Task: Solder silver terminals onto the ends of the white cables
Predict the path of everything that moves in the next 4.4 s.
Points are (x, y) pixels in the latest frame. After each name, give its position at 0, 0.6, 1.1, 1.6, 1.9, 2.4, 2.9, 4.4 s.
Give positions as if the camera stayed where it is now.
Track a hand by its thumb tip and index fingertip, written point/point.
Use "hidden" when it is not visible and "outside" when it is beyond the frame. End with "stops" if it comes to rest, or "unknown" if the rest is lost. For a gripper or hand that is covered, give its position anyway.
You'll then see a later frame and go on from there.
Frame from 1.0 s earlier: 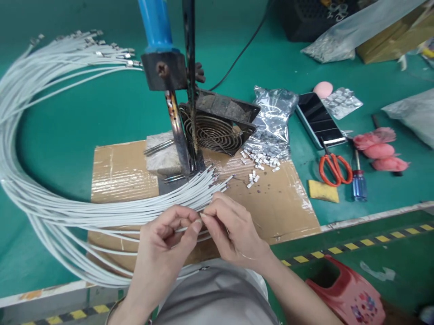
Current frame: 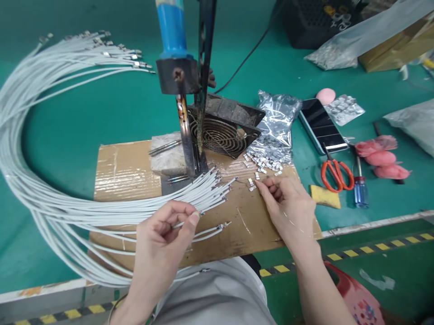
silver terminal: (257, 176) hidden hidden hidden hidden (213, 209) (207, 223) (206, 217)
thin solder wire: (288, 218) (257, 238) (251, 242) (244, 254) (252, 247) (253, 228) (250, 234) (256, 230)
right hand: (258, 181)/(263, 191) (212, 215)/(208, 221) (206, 221)/(203, 220) (207, 228)/(202, 219) (212, 222)/(206, 218) (212, 210)/(208, 215) (206, 213)/(199, 224) (204, 212)/(200, 214)

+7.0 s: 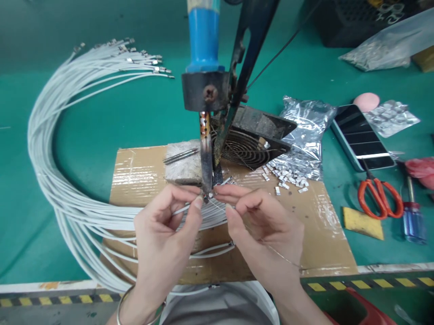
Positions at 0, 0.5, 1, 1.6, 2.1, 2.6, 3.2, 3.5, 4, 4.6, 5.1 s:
thin solder wire: (267, 246) (267, 245) (264, 244) (267, 245) (264, 247) (266, 253) (269, 252) (270, 252) (265, 248) (267, 250) (271, 254)

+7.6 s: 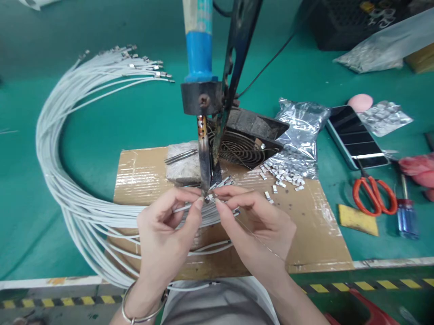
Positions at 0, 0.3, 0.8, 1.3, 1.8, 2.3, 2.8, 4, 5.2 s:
white cable: (182, 209) (182, 209) (181, 209) (183, 207) (185, 214) (192, 234) (192, 247) (192, 259) (212, 269)
silver terminal: (210, 197) (210, 196) (210, 196) (210, 196) (209, 199) (217, 218) (219, 230) (216, 238) (243, 270)
thin solder wire: (265, 246) (265, 247) (262, 246) (261, 242) (265, 246) (258, 241) (294, 234) (322, 238) (313, 253)
left hand: (201, 203)/(203, 207) (201, 203)/(204, 207) (200, 203)/(202, 207) (203, 202)/(203, 206) (199, 209)/(203, 216) (203, 227)/(205, 229) (199, 241)/(204, 250) (200, 251)/(203, 262) (209, 268)/(225, 269)
right hand: (219, 204)/(222, 215) (219, 205)/(222, 214) (217, 206)/(220, 216) (219, 204)/(220, 214) (226, 204)/(230, 211) (220, 208)/(224, 228) (326, 196)/(271, 202) (307, 198)/(270, 201) (271, 203)/(267, 209)

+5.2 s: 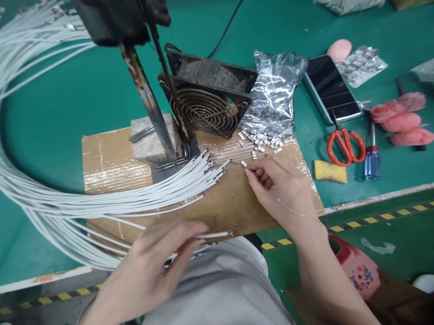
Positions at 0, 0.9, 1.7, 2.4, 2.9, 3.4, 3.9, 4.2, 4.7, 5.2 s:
white cable: hidden (179, 218) (184, 225) (185, 228) (182, 231) (175, 230) (180, 229) (181, 225) (176, 224) (177, 224)
silver terminal: (244, 164) hidden (208, 214) (214, 218) (211, 218) (208, 218) (208, 213) stops
thin solder wire: (288, 208) (246, 218) (244, 215) (249, 217) (237, 225) (240, 210) (247, 216) (246, 215) (239, 207) (247, 215)
left hand: (192, 239)/(205, 236) (202, 205)/(201, 214) (201, 212)/(203, 226) (197, 219)/(203, 227) (194, 216)/(200, 231) (196, 208)/(190, 222) (200, 212)/(196, 225) (199, 207)/(196, 219) (190, 203)/(190, 213) (191, 205)/(190, 214)
right hand: (250, 169)/(247, 176) (204, 205)/(200, 211) (201, 211)/(195, 208) (207, 214)/(204, 220) (206, 214)/(201, 223) (200, 211)/(192, 207) (207, 209)/(198, 220) (205, 204)/(202, 213) (196, 206)/(193, 206) (202, 196)/(200, 210)

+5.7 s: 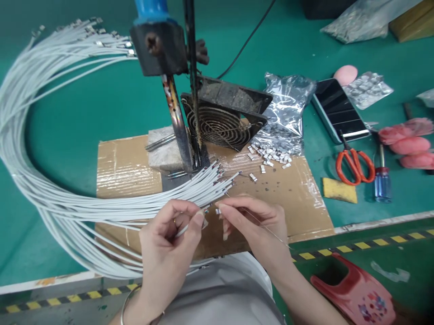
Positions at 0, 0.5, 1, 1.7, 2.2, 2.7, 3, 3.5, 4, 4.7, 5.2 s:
white cable: (183, 230) (185, 232) (185, 231) (179, 215) (171, 205) (169, 199) stops
silver terminal: (218, 211) (212, 214) (211, 216) (207, 195) (196, 185) (194, 177) stops
thin solder wire: (259, 222) (256, 223) (256, 223) (247, 211) (249, 223) (248, 215) stops
left hand: (202, 214)/(200, 221) (204, 218)/(204, 224) (204, 217)/(205, 224) (196, 201)/(195, 205) (189, 193)/(187, 195) (187, 186)/(184, 189) (185, 184)/(183, 187) stops
right hand: (217, 208)/(216, 210) (212, 209)/(210, 209) (209, 211)/(208, 209) (239, 200)/(237, 214) (212, 199)/(219, 209) (210, 192)/(215, 201) stops

